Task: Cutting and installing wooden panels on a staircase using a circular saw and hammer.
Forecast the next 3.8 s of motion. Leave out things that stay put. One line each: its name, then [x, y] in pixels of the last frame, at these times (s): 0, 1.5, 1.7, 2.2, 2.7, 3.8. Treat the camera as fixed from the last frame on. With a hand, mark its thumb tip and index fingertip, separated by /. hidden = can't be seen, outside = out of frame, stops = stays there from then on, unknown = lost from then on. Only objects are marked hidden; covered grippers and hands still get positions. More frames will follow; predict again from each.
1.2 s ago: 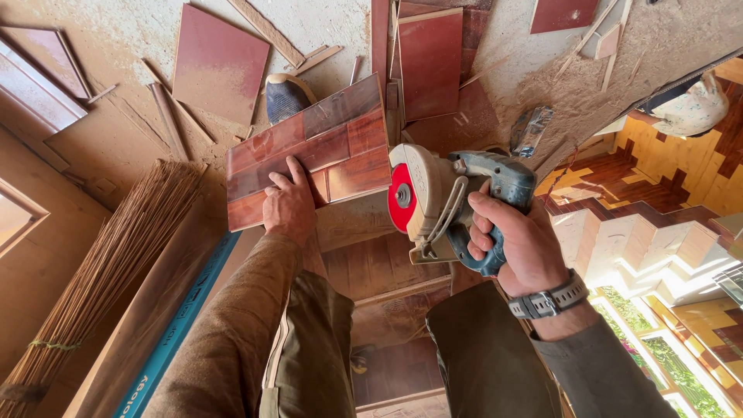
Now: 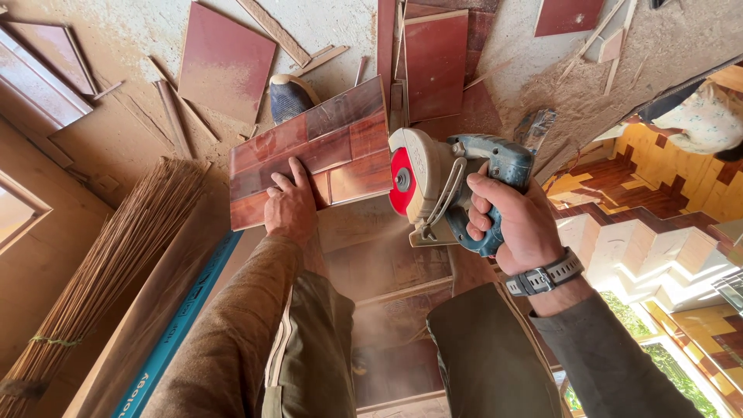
handheld circular saw with red blade: [450, 190] [447, 185] [443, 182] [438, 165] [433, 154] [429, 131]
right hand: [468, 177]/[479, 179] [463, 173]/[473, 174] [458, 168]/[470, 169] [453, 152]/[464, 154] [449, 139]/[461, 140] [447, 116]/[457, 116]

